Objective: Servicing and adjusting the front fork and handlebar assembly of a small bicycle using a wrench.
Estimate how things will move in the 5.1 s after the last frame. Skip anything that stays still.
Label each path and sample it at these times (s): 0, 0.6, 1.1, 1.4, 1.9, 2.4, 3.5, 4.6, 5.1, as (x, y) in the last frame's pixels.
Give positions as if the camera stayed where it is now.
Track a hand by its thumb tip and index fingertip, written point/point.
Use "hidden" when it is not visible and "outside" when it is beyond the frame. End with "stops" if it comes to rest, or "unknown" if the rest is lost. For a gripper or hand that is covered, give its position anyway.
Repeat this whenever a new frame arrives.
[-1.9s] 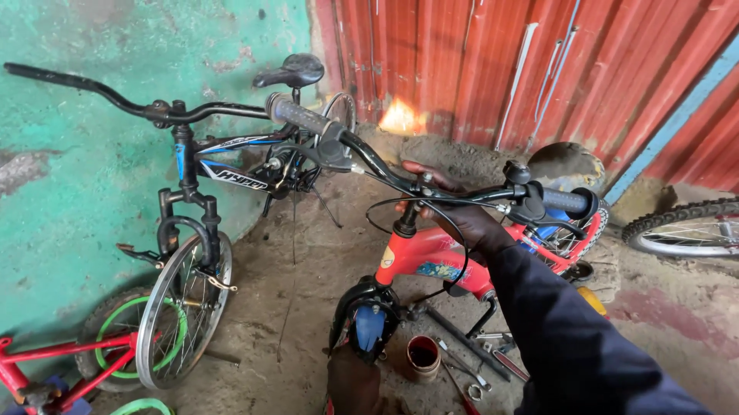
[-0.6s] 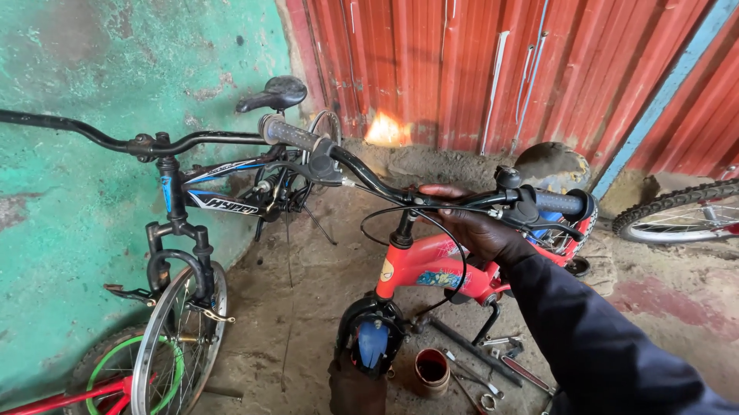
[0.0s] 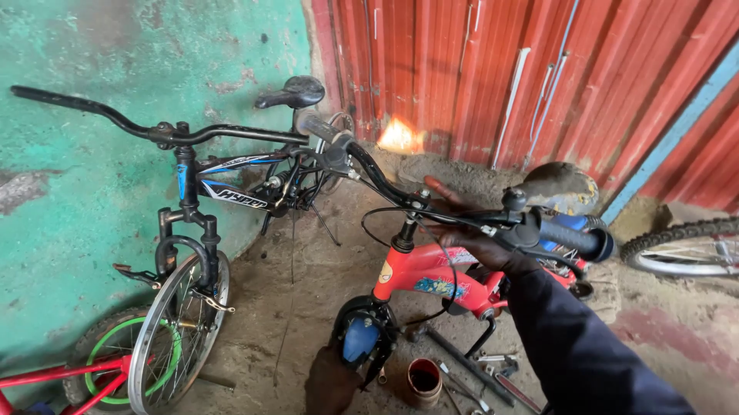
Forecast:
small red bicycle: (445, 272) (440, 269) (448, 260) (442, 266) (450, 272) (433, 270) (447, 245) (456, 249) (458, 257)
silver ring wrench: (463, 387) (463, 387) (463, 387) (463, 387) (463, 387) (463, 387) (463, 387) (446, 165) (469, 151)
left hand: (363, 371)/(348, 351) (332, 383)/(331, 362) (311, 340)/(309, 307) (379, 321)/(360, 325) (400, 274)/(371, 251) (382, 289)/(371, 256) (408, 248)/(396, 232) (394, 193)/(399, 192) (425, 196)/(423, 199)
right hand: (441, 244)/(429, 180) (405, 204)/(401, 177) (407, 197)/(411, 175) (402, 205)/(406, 176) (413, 198)/(414, 179) (413, 204)/(422, 182) (481, 383)/(477, 375) (456, 168)/(447, 179) (475, 131)/(465, 137)

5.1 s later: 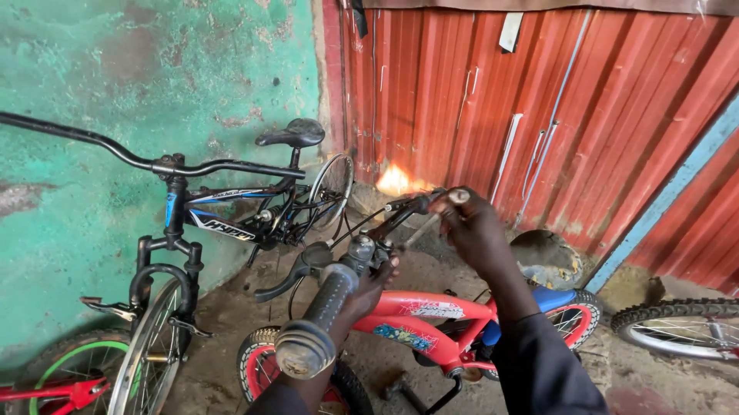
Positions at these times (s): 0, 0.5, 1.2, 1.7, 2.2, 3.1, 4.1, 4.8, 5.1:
silver ring wrench: (432, 221) (461, 200) (431, 228) (440, 237) (432, 239) (437, 232) (408, 231) (404, 229) (412, 231)
left hand: (400, 254)/(400, 255) (398, 256)/(393, 257) (397, 259)/(410, 268) (399, 255)/(405, 270) (395, 253)/(399, 274) (397, 261)/(397, 278) (398, 262)/(397, 280) (395, 262)/(398, 273) (399, 263)/(402, 272)
right hand: (444, 201)/(435, 205) (468, 214)/(454, 222) (396, 232)/(396, 233) (396, 237)/(397, 238) (395, 235)/(399, 234) (414, 236)/(394, 228) (399, 239)/(398, 232) (386, 235)/(392, 237) (394, 234)/(416, 226)

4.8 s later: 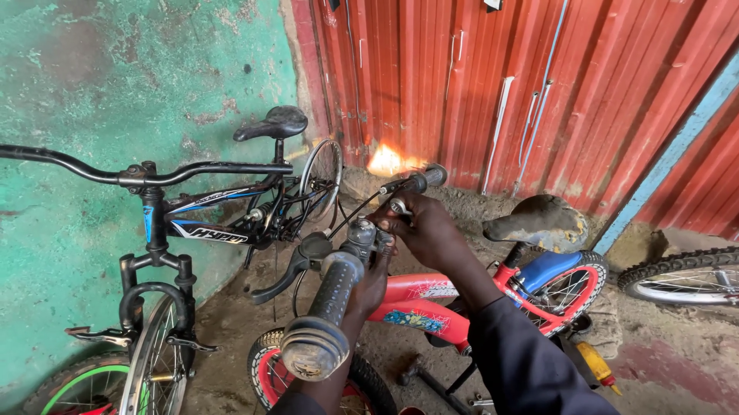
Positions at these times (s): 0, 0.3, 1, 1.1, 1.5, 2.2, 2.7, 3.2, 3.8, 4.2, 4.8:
small red bicycle: (427, 300) (428, 300) (431, 310) (431, 303) (423, 307) (428, 301) (428, 303) (427, 301) (430, 303) (423, 314) (432, 303)
silver ring wrench: (396, 212) (404, 213) (439, 213) (439, 218) (397, 237) (399, 210) (435, 214) (429, 206) (442, 214) (412, 238) (433, 204)
left hand: (390, 246)/(395, 257) (395, 247)/(399, 255) (384, 228)/(401, 242) (378, 228)/(384, 231) (382, 240)/(377, 227) (383, 254)/(388, 242) (381, 245)/(379, 228) (378, 241)/(381, 233) (383, 223)/(391, 232) (363, 231)/(374, 218) (384, 260)/(374, 241)
right hand: (377, 220)/(383, 221) (385, 218)/(407, 206) (397, 226)/(389, 230) (394, 225)/(385, 225) (401, 228)/(397, 230) (383, 221)/(385, 219) (418, 201)/(419, 209) (398, 192)/(389, 187) (396, 205)/(391, 194) (399, 239)/(413, 243) (409, 196)/(421, 226)

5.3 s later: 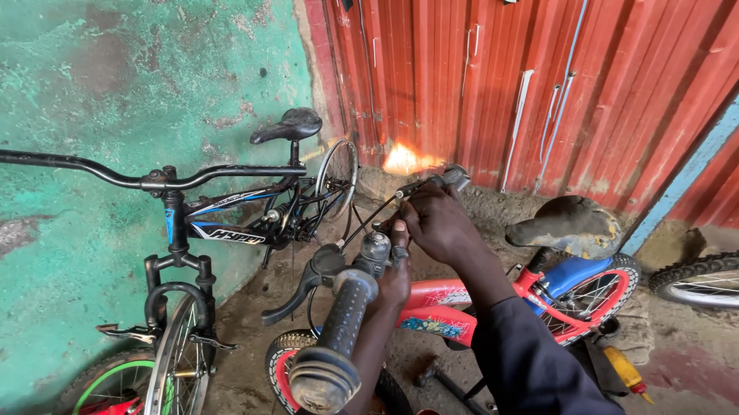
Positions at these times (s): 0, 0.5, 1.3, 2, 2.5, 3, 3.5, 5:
small red bicycle: (443, 307) (440, 315) (444, 304) (446, 303) (448, 308) (442, 316) (431, 329) (444, 322)
silver ring wrench: (436, 203) (432, 251) (441, 209) (425, 208) (426, 194) (423, 191) (458, 222) (426, 193)
left hand: (407, 242)/(411, 253) (399, 260)/(396, 247) (404, 259)/(402, 251) (412, 283)/(385, 273) (294, 386)/(299, 338) (391, 323)/(347, 357) (392, 282)/(355, 322) (398, 293)/(363, 326)
right hand: (404, 199)/(417, 231) (418, 242)/(431, 246) (414, 202)/(428, 225) (405, 215)/(422, 226) (403, 217)/(409, 227) (408, 229)/(408, 210) (419, 217)/(431, 218) (412, 215)/(405, 192)

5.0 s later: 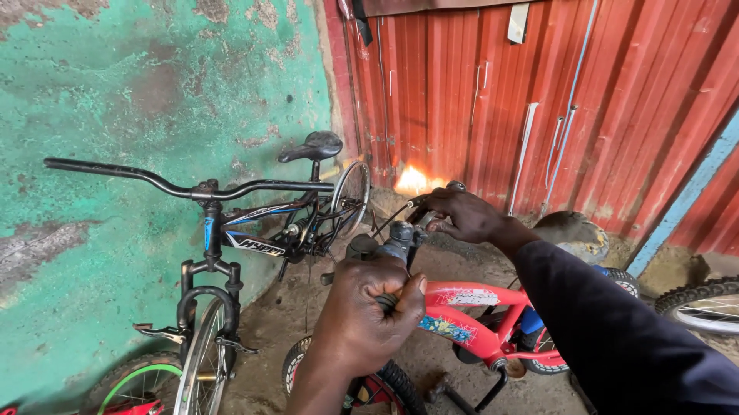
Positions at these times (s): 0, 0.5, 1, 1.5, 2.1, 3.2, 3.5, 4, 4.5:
small red bicycle: (460, 311) (450, 310) (456, 336) (468, 335) (463, 321) (444, 372) (467, 354) (484, 332) (463, 346)
silver ring wrench: (439, 210) (438, 212) (458, 236) (459, 227) (453, 223) (472, 242) (477, 225) (455, 226) (453, 233)
left hand: (420, 286)/(390, 314) (410, 276)/(380, 311) (418, 278)/(386, 327) (435, 288)/(399, 335) (429, 275)/(401, 319) (431, 291)/(401, 343) (443, 300)/(406, 345) (450, 305)/(420, 333) (440, 291)/(417, 337)
right hand: (426, 229)/(419, 209) (426, 221)/(429, 217) (429, 229)/(460, 247) (433, 214)/(459, 235) (434, 214)/(451, 222) (446, 243)/(459, 241) (445, 214)/(471, 239) (429, 226)/(447, 231) (426, 222)/(450, 233)

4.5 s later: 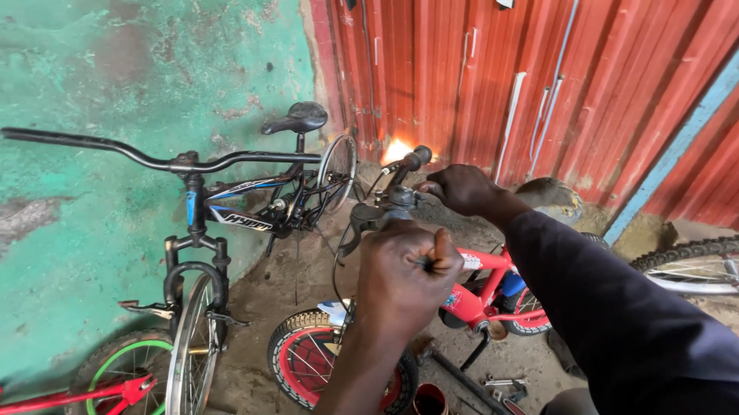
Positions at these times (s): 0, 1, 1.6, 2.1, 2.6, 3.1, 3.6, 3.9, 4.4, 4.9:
small red bicycle: (464, 282) (401, 323) (407, 285) (433, 271) (426, 273) (461, 300) (461, 303) (455, 303) (458, 302) (433, 300)
silver ring wrench: (445, 194) (470, 164) (526, 229) (567, 214) (585, 213) (611, 233) (617, 244) (625, 251) (632, 248) (603, 279)
left hand: (442, 235)/(420, 277) (435, 263)/(404, 298) (514, 271)/(518, 235) (501, 346)/(487, 325) (326, 375)/(325, 359) (329, 343)/(330, 318) (330, 342)/(330, 321) (326, 339)/(328, 320) (323, 342)/(323, 325) (342, 351)/(346, 305)
right hand: (419, 184)/(441, 195) (473, 165)/(458, 198) (528, 230)/(514, 212) (556, 220)/(549, 238) (581, 221)/(577, 236) (605, 236)/(593, 255) (612, 245)/(602, 267) (619, 256)/(607, 272) (623, 252)/(614, 280) (591, 286)/(591, 284)

